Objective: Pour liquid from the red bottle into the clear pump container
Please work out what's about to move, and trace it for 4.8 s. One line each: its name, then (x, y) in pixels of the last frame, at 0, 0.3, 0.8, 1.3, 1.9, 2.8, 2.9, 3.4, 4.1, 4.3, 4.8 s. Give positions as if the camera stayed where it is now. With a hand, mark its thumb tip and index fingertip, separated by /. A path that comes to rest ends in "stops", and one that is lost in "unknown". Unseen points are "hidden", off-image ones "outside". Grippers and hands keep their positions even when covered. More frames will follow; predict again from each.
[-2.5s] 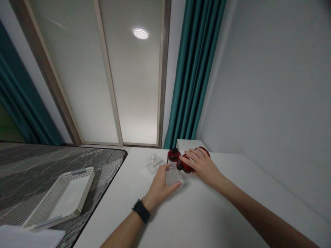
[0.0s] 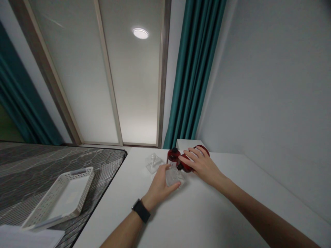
red bottle: (193, 159) (193, 159) (193, 159) (193, 159) (193, 159) (190, 165) (190, 166) (192, 173) stops
left hand: (178, 183)/(172, 167) (178, 183)/(172, 166) (178, 183)/(172, 167) (178, 183)/(172, 166) (178, 183)/(172, 167) (178, 183)/(172, 166) (178, 182)/(171, 166) (178, 183)/(172, 169) (178, 186)/(174, 173) (178, 188)/(174, 174) (179, 187)/(180, 172)
right hand: (189, 162)/(180, 158) (188, 162)/(180, 158) (188, 162)/(180, 159) (188, 162)/(180, 159) (188, 162)/(180, 158) (185, 170)/(186, 155) (184, 171)/(189, 154) (186, 174)/(193, 159) unknown

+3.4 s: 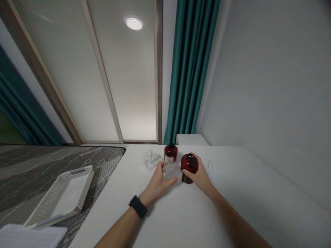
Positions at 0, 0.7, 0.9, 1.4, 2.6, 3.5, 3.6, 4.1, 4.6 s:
red bottle: (189, 168) (191, 169) (191, 169) (191, 169) (191, 165) (192, 163) stops
clear square pump container: (172, 172) (173, 175) (174, 175) (174, 176) stops
left hand: (175, 179)/(168, 165) (175, 182)/(171, 169) (175, 183)/(171, 169) (176, 183)/(176, 167) (179, 186)/(177, 169) stops

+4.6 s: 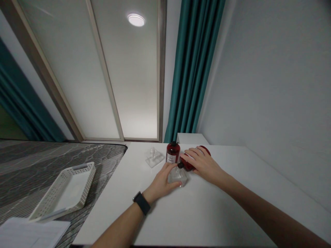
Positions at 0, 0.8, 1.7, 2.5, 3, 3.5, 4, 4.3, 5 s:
red bottle: (194, 158) (194, 157) (193, 155) (193, 154) stops
right hand: (192, 165)/(180, 155) (190, 163)/(179, 155) (190, 162)/(179, 155) (188, 158)/(178, 154) (187, 157)/(178, 154) stops

